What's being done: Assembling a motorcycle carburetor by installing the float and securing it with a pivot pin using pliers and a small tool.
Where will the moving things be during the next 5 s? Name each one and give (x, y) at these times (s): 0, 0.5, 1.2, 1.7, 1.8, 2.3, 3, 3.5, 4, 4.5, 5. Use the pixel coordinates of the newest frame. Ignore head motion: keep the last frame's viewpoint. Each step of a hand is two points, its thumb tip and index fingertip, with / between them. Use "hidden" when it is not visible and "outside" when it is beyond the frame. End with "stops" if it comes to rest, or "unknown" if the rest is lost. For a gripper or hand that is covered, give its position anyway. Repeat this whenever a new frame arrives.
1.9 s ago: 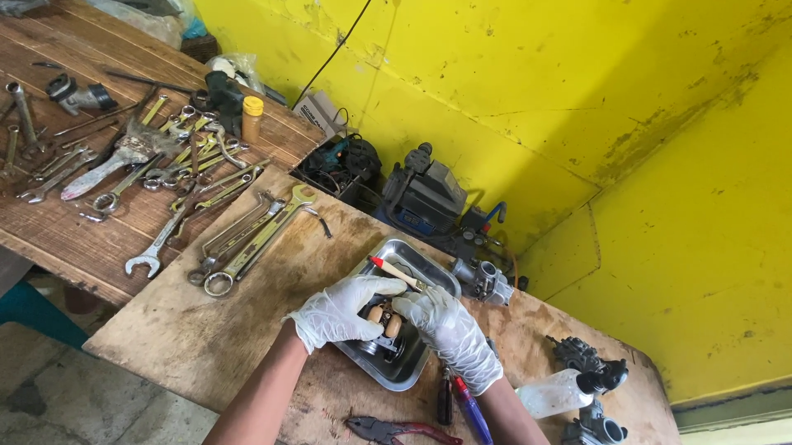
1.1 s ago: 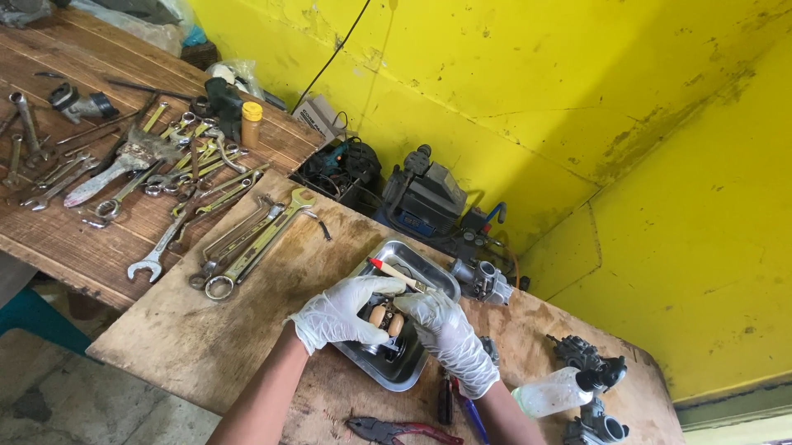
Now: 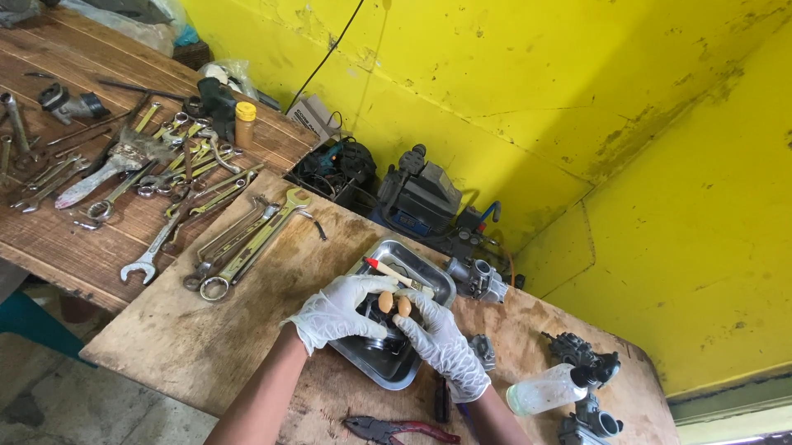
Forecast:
left hand: (387, 336)/(400, 286) (386, 320)/(403, 283) (395, 324)/(402, 281) (402, 311)/(400, 284) (402, 310)/(400, 285) (406, 311)/(403, 283) (401, 313)/(402, 290) (379, 282)/(386, 271) (393, 311)/(399, 282) (395, 309)/(397, 280) (391, 328)/(400, 284)
right hand: (398, 316)/(396, 296) (396, 316)/(394, 291) (390, 313)/(396, 288) (394, 314)/(399, 288) (396, 315)/(401, 289) (388, 315)/(402, 282) (399, 316)/(411, 291) (405, 302)/(408, 282) (403, 301)/(408, 280) (400, 311)/(407, 287) (387, 321)/(403, 292)

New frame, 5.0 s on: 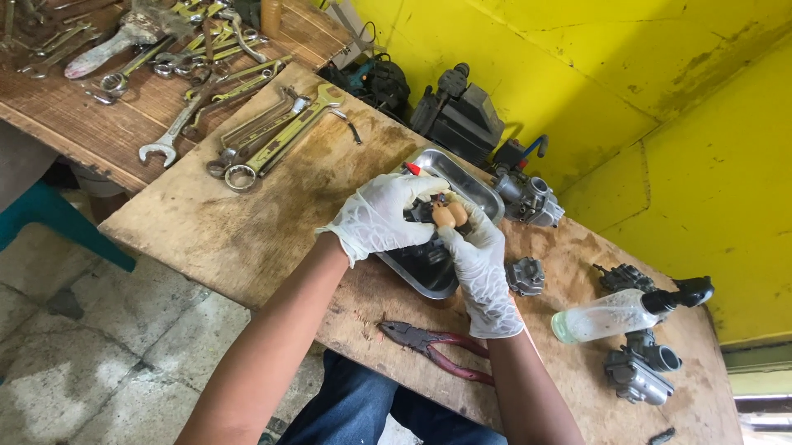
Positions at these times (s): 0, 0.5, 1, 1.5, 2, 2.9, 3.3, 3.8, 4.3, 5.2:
metal carburetor body: (428, 232) (448, 239) (448, 241) (448, 241) (448, 242) (449, 240) (448, 241) (448, 240) (441, 236) (427, 233)
tan twin carburetor float: (449, 214) (476, 222) (475, 223) (473, 224) (473, 228) (469, 227) (467, 228) (469, 226) (467, 230) (430, 231)
left hand: (434, 232)/(448, 184) (447, 244)/(471, 189) (450, 249)/(471, 192) (453, 249)/(473, 193) (453, 249)/(474, 193) (455, 248)/(474, 198) (454, 249)/(474, 200) (458, 249)/(475, 200) (440, 228)/(466, 192) (419, 242)/(457, 190)
right hand: (430, 224)/(448, 196) (473, 239)/(466, 202) (474, 245)/(464, 203) (454, 238)/(460, 204) (453, 242)/(468, 199) (446, 246)/(463, 201) (438, 246)/(454, 199) (441, 241)/(454, 202) (450, 247)/(464, 202) (434, 251)/(449, 208)

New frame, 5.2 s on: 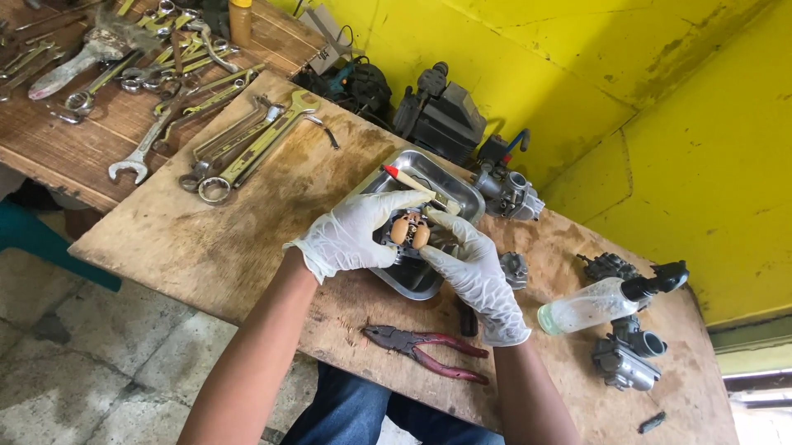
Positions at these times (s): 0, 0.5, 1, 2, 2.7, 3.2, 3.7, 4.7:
left hand: (398, 245)/(432, 190) (403, 238)/(429, 195) (405, 230)/(429, 196) (403, 233)/(430, 197) (403, 246)/(429, 200) stops
right hand: (414, 252)/(427, 209) (409, 253)/(426, 207) (409, 250)/(427, 206) (418, 216)/(420, 213) (423, 221)/(424, 215) (421, 222)/(424, 214) (452, 233)/(457, 230) (445, 240)/(445, 223)

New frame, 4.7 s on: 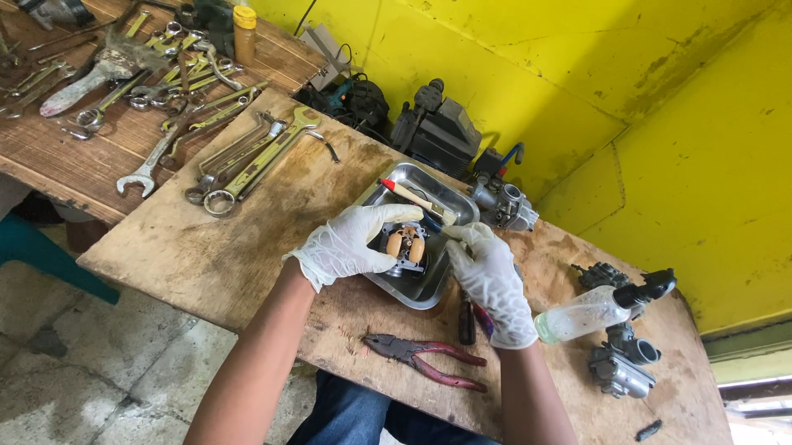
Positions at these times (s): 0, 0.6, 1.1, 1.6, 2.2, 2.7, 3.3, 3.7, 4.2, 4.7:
tan twin carburetor float: (405, 246) (411, 247) (423, 240) (410, 241) (407, 247) stops
left hand: (400, 254)/(426, 212) (408, 272)/(426, 211) (412, 279)/(427, 214) (414, 271)/(424, 222) (413, 278)/(424, 219) (405, 266)/(423, 217) (397, 250)/(423, 221) (400, 248)/(424, 222) (399, 248)/(425, 225) (402, 238)/(425, 221)
right hand: (443, 250)/(443, 234) (403, 268)/(410, 246) (403, 263)/(418, 242) (409, 258)/(416, 243) (408, 245)/(415, 228) (408, 257)/(419, 252) (403, 265)/(413, 253) (405, 265)/(415, 248) stops

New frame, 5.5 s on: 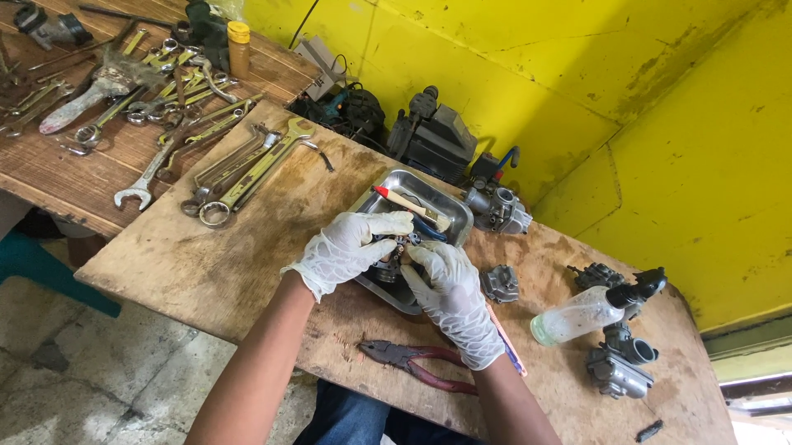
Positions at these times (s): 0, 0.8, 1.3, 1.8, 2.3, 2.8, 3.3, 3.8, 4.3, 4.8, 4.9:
small metal pivot pin: hidden hidden hidden hidden hidden hidden hidden (435, 249) (427, 243) (419, 238) (418, 238)
right hand: (402, 268)/(408, 250) (453, 260)/(449, 248) (426, 266)/(434, 254) (428, 267)/(439, 252) (424, 262)/(435, 247) (446, 272)/(439, 262) (446, 267)/(429, 259) (429, 253)/(435, 240) (435, 239)/(434, 229) (425, 239)/(428, 231) (427, 240)/(425, 230)

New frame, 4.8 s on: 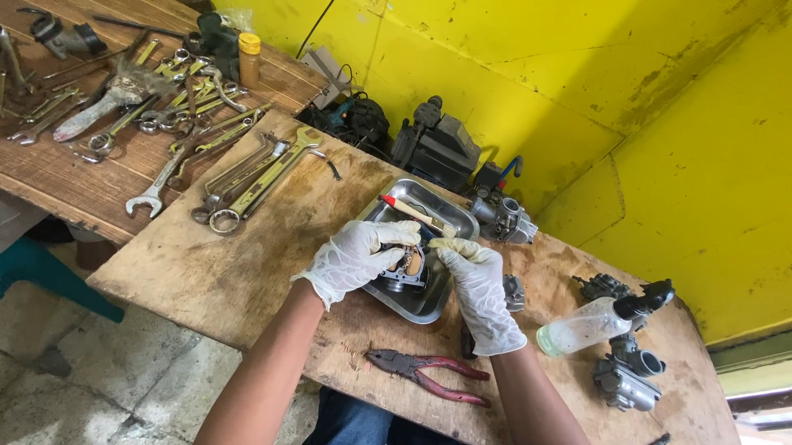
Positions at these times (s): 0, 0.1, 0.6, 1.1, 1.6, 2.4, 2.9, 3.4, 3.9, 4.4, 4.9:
small metal pivot pin: (426, 247) (424, 247) (425, 249) (421, 247) (421, 251) (430, 251) (432, 253) (434, 256) (433, 285) (430, 283) (428, 276)
right hand: (432, 249)/(434, 241) (433, 250)/(432, 239) (429, 253)/(435, 237) (426, 252)/(433, 240) (424, 255)/(428, 242) (430, 256)/(439, 241) (443, 253)/(447, 238) (440, 262)/(441, 250) (437, 286)/(436, 276) (432, 294)/(432, 282) (431, 287)/(432, 274)

